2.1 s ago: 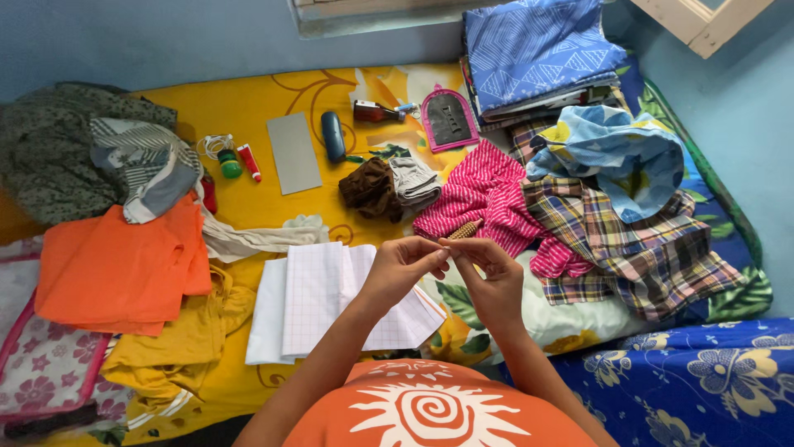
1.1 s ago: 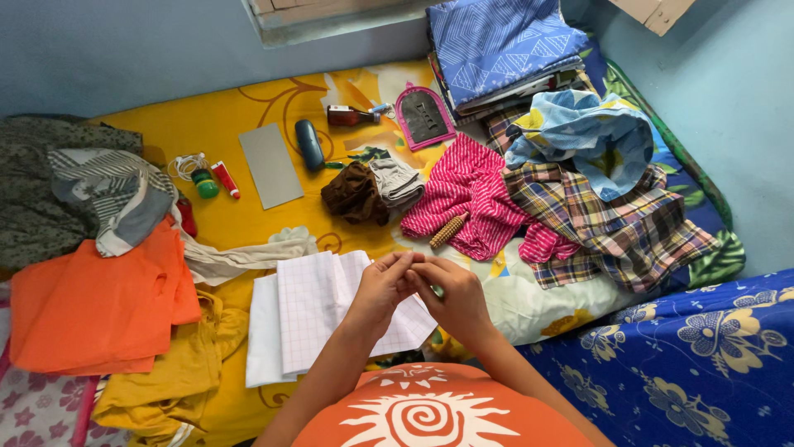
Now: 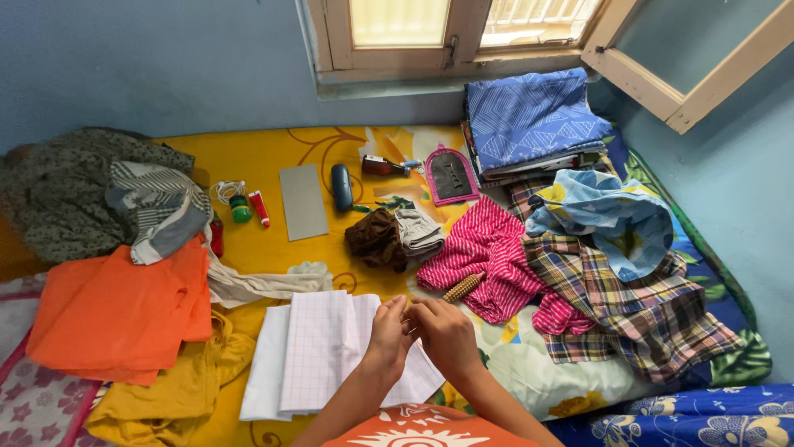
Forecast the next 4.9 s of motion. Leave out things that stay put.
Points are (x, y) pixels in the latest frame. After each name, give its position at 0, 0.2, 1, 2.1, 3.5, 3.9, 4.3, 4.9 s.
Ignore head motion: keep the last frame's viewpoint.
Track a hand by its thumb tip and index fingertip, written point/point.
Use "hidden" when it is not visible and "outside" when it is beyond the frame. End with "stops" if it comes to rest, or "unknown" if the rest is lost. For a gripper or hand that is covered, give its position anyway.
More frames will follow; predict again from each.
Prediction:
white checked cloth with orange stripe: (345, 353) (345, 353) (345, 353) (344, 326) (403, 249) (414, 191) (413, 114) (376, 162)
left hand: (400, 295)/(406, 296) (397, 294)/(404, 295) (299, 363)/(289, 362) (311, 377)/(303, 375) (424, 294)/(423, 280) (403, 301)/(414, 280) (437, 289)/(408, 239) (299, 180)/(360, 172)
right hand: (421, 323)/(415, 313) (441, 283)/(439, 277) (514, 272)/(512, 270) (516, 287)/(515, 286) (426, 249)/(424, 243) (442, 198)/(434, 190) (467, 60)/(450, 47) (432, 109)/(417, 98)

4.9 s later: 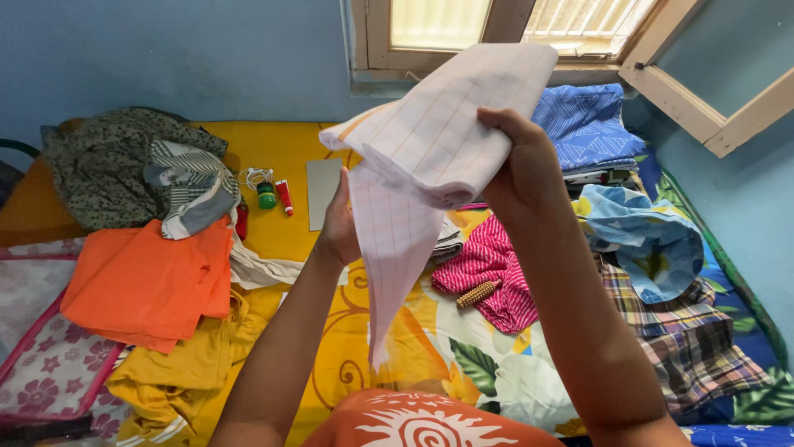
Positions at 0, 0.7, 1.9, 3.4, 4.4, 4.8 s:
white checked cloth with orange stripe: (428, 155) (407, 230) (423, 225) (472, 197) (450, 245) (413, 205)
left hand: (348, 169)/(404, 167) (408, 203)/(425, 190) (351, 175)/(371, 176) (427, 182)/(398, 128) (392, 200)/(416, 200) (414, 191)/(424, 175)
right hand: (487, 110)/(471, 100) (415, 186)/(414, 153) (509, 194)/(491, 180) (469, 125)/(513, 126) (512, 286)/(539, 253) (435, 250)/(450, 218)

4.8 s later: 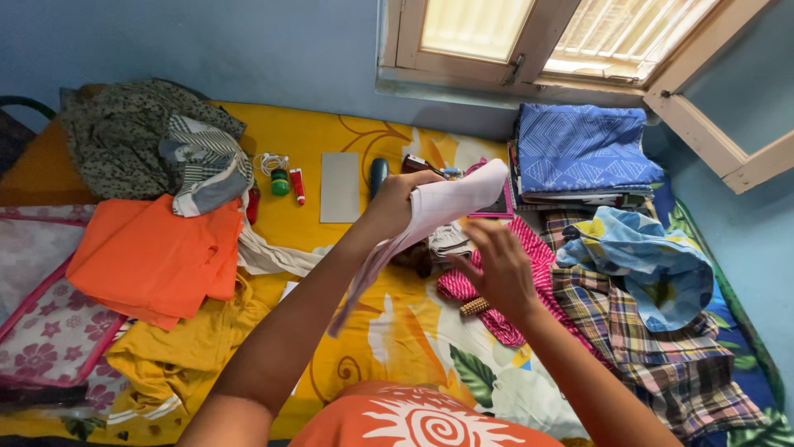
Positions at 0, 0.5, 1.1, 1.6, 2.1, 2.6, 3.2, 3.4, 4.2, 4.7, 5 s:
white checked cloth with orange stripe: (428, 211) (420, 256) (387, 233) (383, 294) (384, 291) (379, 307) (380, 299) (380, 298) (384, 293) (384, 324) (388, 345)
left hand: (432, 199)/(444, 183) (424, 193)/(438, 172) (311, 220)/(317, 201) (338, 354)/(333, 348) (348, 323)/(338, 326) (344, 334)/(335, 335) (339, 274)/(338, 274) (339, 270)/(337, 270) (334, 274)/(335, 282) (356, 366)/(353, 388) (339, 413)/(346, 435)
right hand: (448, 259)/(467, 229) (512, 192)/(510, 179) (439, 249)/(436, 240) (428, 339)/(433, 335) (424, 322)/(423, 328) (421, 341)/(427, 342) (422, 296)/(421, 302) (423, 286)/(422, 291) (423, 290)/(416, 297) (448, 360)/(437, 370) (451, 398)/(449, 411)

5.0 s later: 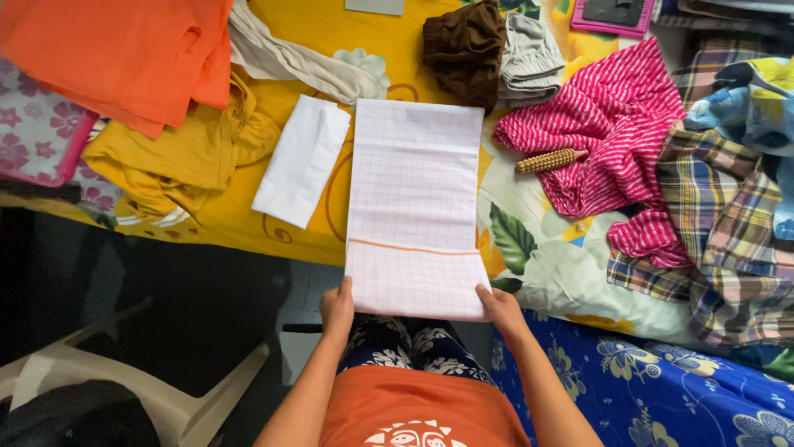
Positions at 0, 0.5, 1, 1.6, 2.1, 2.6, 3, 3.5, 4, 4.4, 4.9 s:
white checked cloth with orange stripe: (416, 211) (416, 225) (411, 219) (419, 209) (414, 209) (423, 206) (424, 193) (420, 170) (420, 168) (417, 155) (431, 123)
left hand: (347, 277)/(353, 296) (362, 300)/(369, 310) (451, 251)/(443, 222) (379, 107)/(353, 104) (417, 129)/(414, 115) (483, 105)/(480, 107) (471, 138)/(485, 108) (366, 193)/(378, 216) (371, 213)/(363, 224) (366, 179)/(353, 169) (377, 120)/(366, 127)
right hand: (479, 286)/(473, 294) (447, 315)/(437, 303) (430, 320)/(426, 316) (428, 310)/(424, 303) (429, 307)/(425, 300) (425, 301)/(424, 295) (431, 293)/(428, 287) (443, 205)/(444, 196) (430, 255)/(419, 218) (459, 213)/(457, 196) (484, 108)/(500, 98)

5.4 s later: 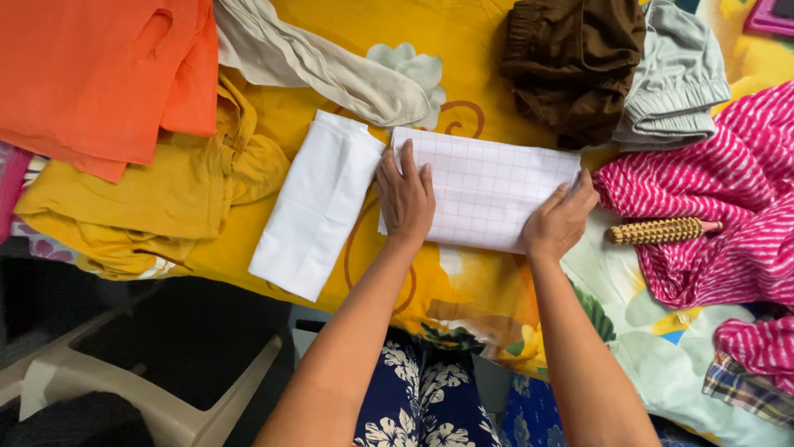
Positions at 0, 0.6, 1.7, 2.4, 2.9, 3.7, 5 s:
white checked cloth with orange stripe: (484, 192) (487, 179) (480, 180) (477, 186) (466, 312) outside outside
left hand: (428, 167)/(408, 142) (464, 179)/(467, 140) (449, 159)/(410, 121) (442, 165)/(392, 136) (419, 302)/(414, 289) outside unknown
right hand: (564, 185)/(583, 170) (468, 193)/(478, 155) (518, 174)/(569, 148) (526, 199)/(565, 186) (530, 316)/(520, 310) unknown

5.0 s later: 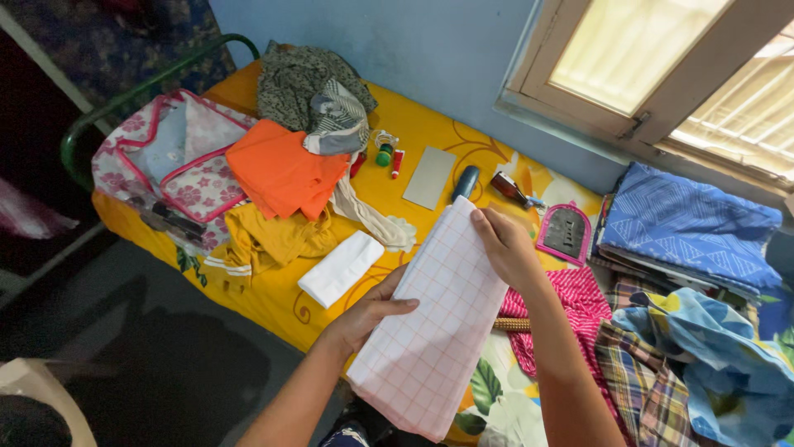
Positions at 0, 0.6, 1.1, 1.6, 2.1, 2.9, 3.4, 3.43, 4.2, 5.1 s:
white checked cloth with orange stripe: (434, 320) (384, 326) (335, 294) (270, 260) (182, 243) (56, 321) (86, 380) (88, 384) outside outside
left hand: (414, 306)/(423, 264) (394, 297)/(387, 280) (300, 253)/(305, 241) (229, 225)/(238, 220) (113, 227)/(124, 225) outside outside outside/(3, 438) outside outside
right hand: (477, 214)/(481, 228) (401, 239)/(417, 224) (367, 252)/(359, 256) (299, 216)/(306, 230) (207, 194)/(224, 212) (59, 294)/(69, 282) (72, 352)/(74, 344) (72, 357)/(74, 349) outside outside

